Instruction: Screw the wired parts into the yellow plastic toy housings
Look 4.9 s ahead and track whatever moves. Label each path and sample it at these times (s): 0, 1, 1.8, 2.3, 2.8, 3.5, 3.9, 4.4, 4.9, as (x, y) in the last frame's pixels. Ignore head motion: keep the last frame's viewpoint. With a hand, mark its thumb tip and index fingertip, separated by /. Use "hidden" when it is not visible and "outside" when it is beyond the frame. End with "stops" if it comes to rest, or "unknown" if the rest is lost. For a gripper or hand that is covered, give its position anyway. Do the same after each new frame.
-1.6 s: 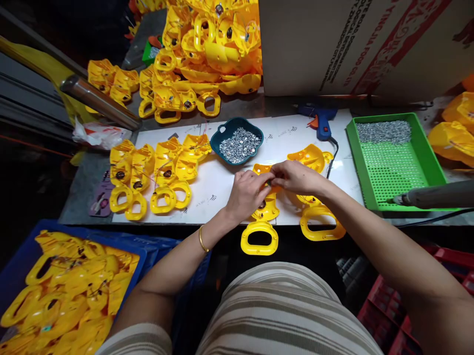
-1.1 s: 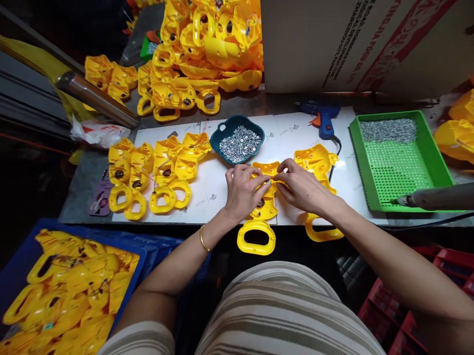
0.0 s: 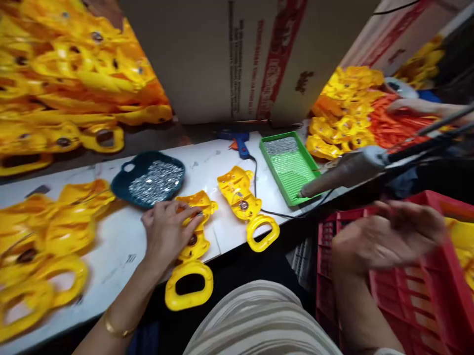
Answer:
yellow toy housing with loop handle: (192, 247) (195, 243) (198, 239) hidden hidden (198, 247) stops
grey electric screwdriver: (347, 172) (351, 140) (348, 142) (334, 148) (308, 160) (243, 162) (237, 163) (237, 162) (243, 161)

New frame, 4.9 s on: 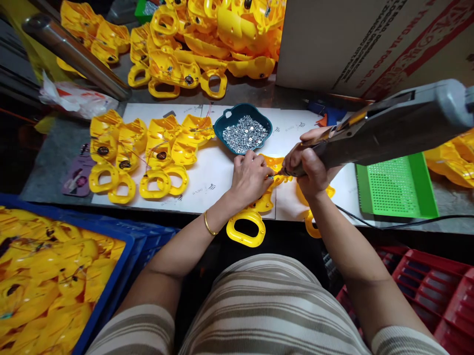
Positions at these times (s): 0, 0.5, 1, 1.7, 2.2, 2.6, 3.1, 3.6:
grey electric screwdriver: (378, 130) (368, 135) (359, 135) (369, 137) (365, 134) (365, 133) (361, 131) (335, 129)
right hand: (306, 152)/(304, 142) (298, 156)/(298, 142) (293, 155)/(295, 145) (299, 160)/(301, 146) (302, 154)/(301, 145) (305, 153)/(306, 143) (297, 154)/(298, 144) (277, 158)/(285, 157)

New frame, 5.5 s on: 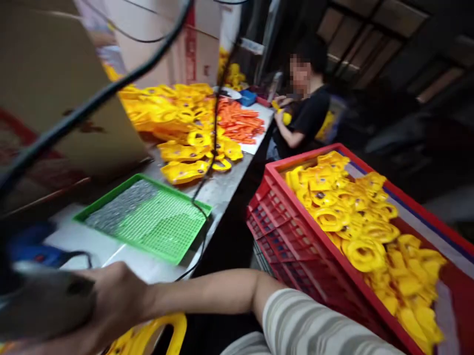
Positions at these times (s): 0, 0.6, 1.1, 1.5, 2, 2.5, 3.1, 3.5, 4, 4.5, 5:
grey electric screwdriver: hidden hidden (100, 269) (86, 283) (105, 302) (116, 300) (104, 273) (126, 257) (127, 263) (110, 283) (132, 284)

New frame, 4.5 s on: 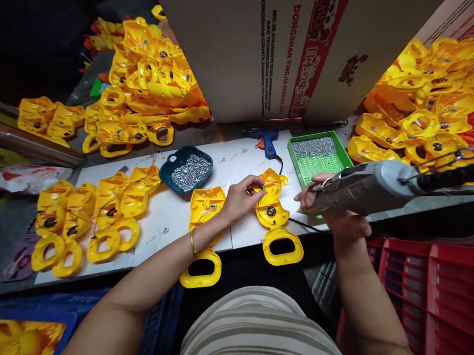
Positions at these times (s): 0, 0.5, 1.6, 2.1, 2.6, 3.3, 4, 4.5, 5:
yellow toy housing with loop handle: (273, 211) (269, 212) (261, 218) (259, 219) (259, 219) (265, 217) (273, 215) (273, 213) (258, 217)
grey electric screwdriver: (361, 190) (373, 205) (373, 205) (373, 205) (389, 198) (419, 186) (450, 153) (446, 150) (366, 171)
left hand: (264, 192)/(264, 187) (264, 193)/(268, 189) (268, 194)/(268, 192) (265, 196)/(267, 196) (263, 198)/(264, 199) (265, 195)/(264, 199) (266, 195)/(266, 198) (266, 194)/(265, 199) (265, 197)/(265, 202)
right hand: (352, 212)/(317, 181) (293, 178)/(285, 175) (267, 191)/(273, 194) (376, 167)/(340, 176) unknown

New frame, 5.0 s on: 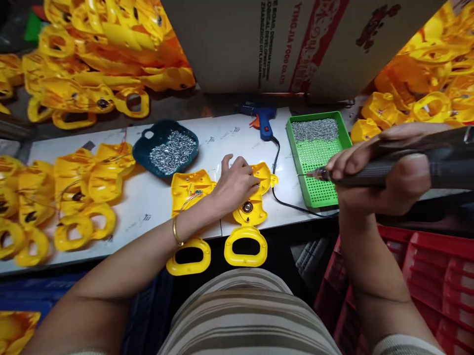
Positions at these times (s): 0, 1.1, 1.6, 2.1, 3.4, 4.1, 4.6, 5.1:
yellow toy housing with loop handle: (249, 209) (251, 210) (250, 209) (256, 202) (267, 197) stops
grey electric screwdriver: (404, 164) (321, 139) (291, 146) (430, 220) (368, 235) (342, 234) (420, 291) hidden
left hand: (257, 183)/(257, 188) (254, 185)/(254, 188) (254, 181)/(258, 181) (246, 184)/(252, 174) unknown
right hand: (415, 153)/(387, 139) (268, 161)/(271, 150) (244, 173)/(254, 163) (331, 210)/(328, 193) (314, 239)/(324, 211) (294, 240)/(307, 222) (342, 263)/(336, 234) (319, 348)/(305, 281)

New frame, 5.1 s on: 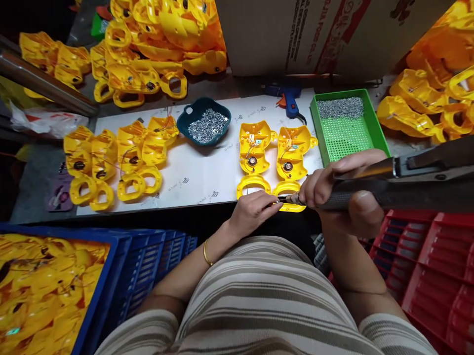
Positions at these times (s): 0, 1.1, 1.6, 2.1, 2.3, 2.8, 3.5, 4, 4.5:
grey electric screwdriver: (393, 184) (402, 163) (403, 132) (393, 127) (386, 134) (358, 155) (376, 169) (393, 151) (386, 155)
left hand: (281, 206)/(278, 205) (285, 202)/(279, 184) (288, 204)/(289, 179) (286, 205)/(289, 180) (287, 204)/(289, 179) (243, 152)/(246, 144) (216, 126)/(214, 127) (272, 179)/(275, 177) (280, 191)/(280, 173)
right hand: (360, 195)/(345, 175) (368, 177)/(357, 154) (337, 143)/(339, 131) (321, 146)/(325, 143) (318, 150)/(320, 145) (374, 152)/(368, 133) (363, 181)/(361, 157) (369, 166)/(360, 145) (356, 170)/(347, 153)

